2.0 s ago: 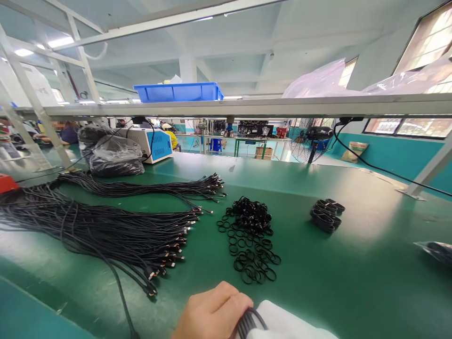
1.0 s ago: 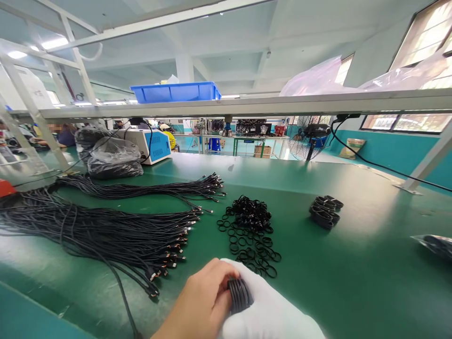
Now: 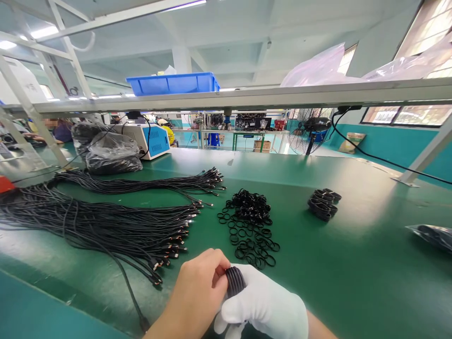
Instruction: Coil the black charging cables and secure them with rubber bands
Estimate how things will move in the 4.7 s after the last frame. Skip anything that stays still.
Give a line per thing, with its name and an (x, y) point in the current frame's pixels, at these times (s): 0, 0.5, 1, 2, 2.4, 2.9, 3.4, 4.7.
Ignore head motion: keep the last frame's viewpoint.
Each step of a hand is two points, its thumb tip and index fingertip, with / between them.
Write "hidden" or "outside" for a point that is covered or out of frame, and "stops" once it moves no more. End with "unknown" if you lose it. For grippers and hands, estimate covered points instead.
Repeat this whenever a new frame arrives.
black charging cable: (235, 284) (240, 279) (240, 276) (232, 291) (233, 285) (279, 237) (274, 240) (253, 256)
black rubber band: hidden hidden hidden hidden hidden hidden (230, 247) (237, 267)
left hand: (215, 275)/(228, 279) (215, 277)/(221, 259) (220, 273)/(227, 269) (216, 280)/(235, 279) (222, 278)/(235, 267) (224, 245)/(229, 251) (223, 244)/(228, 248) (235, 262)/(234, 273)
right hand: (223, 325)/(212, 306) (227, 287)/(218, 275) (226, 282)/(220, 281) (220, 337)/(219, 315) (225, 320)/(222, 311) (269, 224)/(266, 222) (261, 230)/(260, 226) (248, 262)/(243, 251)

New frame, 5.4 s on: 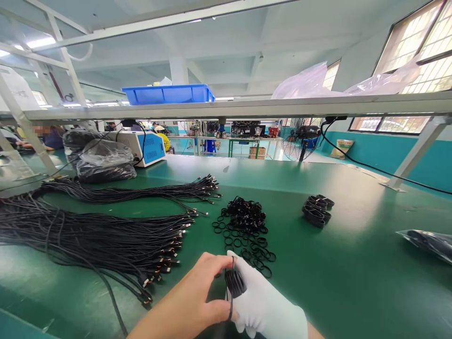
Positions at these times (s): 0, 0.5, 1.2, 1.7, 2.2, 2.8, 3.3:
black charging cable: (235, 282) (241, 270) (249, 278) (246, 277) (223, 274) (229, 271) (224, 280)
black rubber band: (232, 292) (231, 276) (232, 287) (240, 274) (226, 274) hidden hidden
left hand: (223, 309)/(237, 264) (218, 274)/(226, 281) (221, 284)/(228, 297) (234, 268)/(229, 262) (231, 260)/(234, 253) (233, 268)/(224, 281) (211, 271)/(227, 261)
right hand: (222, 316)/(227, 252) (230, 296)/(225, 273) (247, 325)/(235, 276) (249, 308)/(229, 266) (229, 285)/(218, 265) (223, 303)/(218, 270) (222, 320)/(211, 275)

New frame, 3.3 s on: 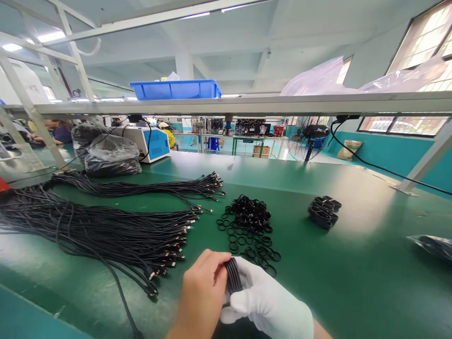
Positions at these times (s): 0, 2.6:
black charging cable: (232, 277) (327, 215)
left hand: (217, 267)/(232, 259) (232, 294)/(230, 311)
right hand: (230, 316)/(218, 271) (289, 232)/(281, 233)

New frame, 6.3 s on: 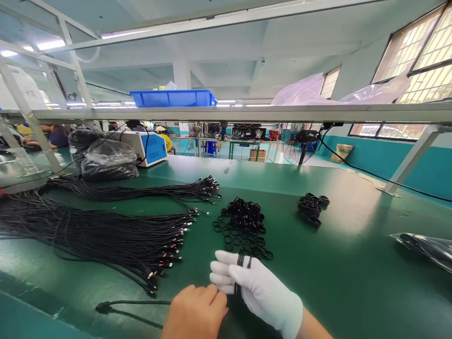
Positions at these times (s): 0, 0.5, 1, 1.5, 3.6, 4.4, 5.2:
black charging cable: (239, 278) (229, 311) (233, 295) (231, 304) (238, 311) (231, 298) (227, 298)
left hand: (213, 302)/(216, 313) (208, 293)/(216, 304) (220, 307)/(219, 310) (211, 260)/(222, 262) (221, 296)/(237, 303) (230, 284)/(229, 278) (212, 291)/(229, 289)
right hand: (233, 268)/(221, 258) (234, 298)/(217, 291) (217, 283)/(214, 277) (219, 298)/(207, 310) (248, 317)/(231, 274) (218, 321)/(213, 322) (215, 335)/(218, 330)

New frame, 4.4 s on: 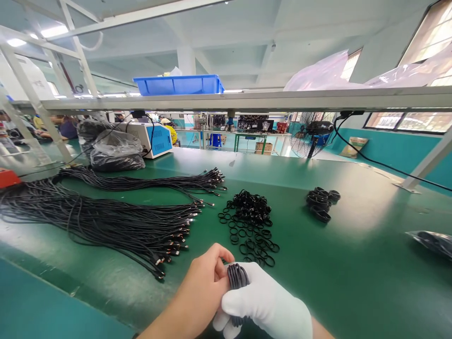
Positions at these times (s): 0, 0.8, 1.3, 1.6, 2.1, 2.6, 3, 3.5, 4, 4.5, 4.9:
black charging cable: (238, 287) (233, 287) (267, 249) (263, 252) (256, 256) (250, 253) (247, 262) (249, 258) (237, 273) (242, 260) (254, 264)
black rubber band: hidden hidden (221, 256) (221, 255) (211, 257) (229, 259) (234, 272) (231, 267) (244, 296) (236, 269) (238, 272)
left hand: (237, 273)/(235, 268) (218, 279)/(235, 278) (213, 249)/(218, 254) (215, 247)/(223, 248) (198, 245)/(206, 242) (228, 258)/(225, 267) (234, 266)/(229, 277) (222, 277)/(232, 260) (236, 295)/(239, 273) (227, 270)/(229, 282) (228, 271)/(232, 284)
right hand: (225, 309)/(219, 309) (221, 322)/(224, 317) (257, 237)/(254, 234) (250, 243)/(248, 239) (245, 250)/(243, 244) (239, 261)/(238, 245) (245, 269)/(241, 257) (237, 271)/(236, 235) (233, 294)/(235, 235) (244, 293)/(234, 259) (252, 297)/(241, 258)

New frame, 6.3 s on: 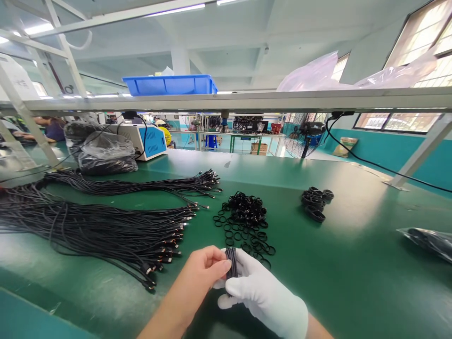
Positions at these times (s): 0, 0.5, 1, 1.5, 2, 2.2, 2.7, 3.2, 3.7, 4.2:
black charging cable: (231, 265) (230, 271) (227, 278) (233, 278) (236, 274) (235, 274) (242, 270) (235, 255) (319, 219) (315, 210)
black rubber band: hidden hidden hidden (233, 275) (235, 272) (234, 272) (243, 264) hidden hidden hidden
left hand: (231, 261)/(228, 270) (229, 269)/(226, 280) (214, 269)/(229, 263) (216, 258)/(227, 250) unknown
right hand: (227, 291)/(220, 262) (226, 297)/(220, 272) (226, 315)/(213, 274) (238, 281)/(218, 269) (246, 266)/(216, 260) (244, 264)/(215, 263) (249, 255)/(224, 276) (235, 269)/(230, 251) (318, 218)/(323, 215) (324, 216)/(330, 214)

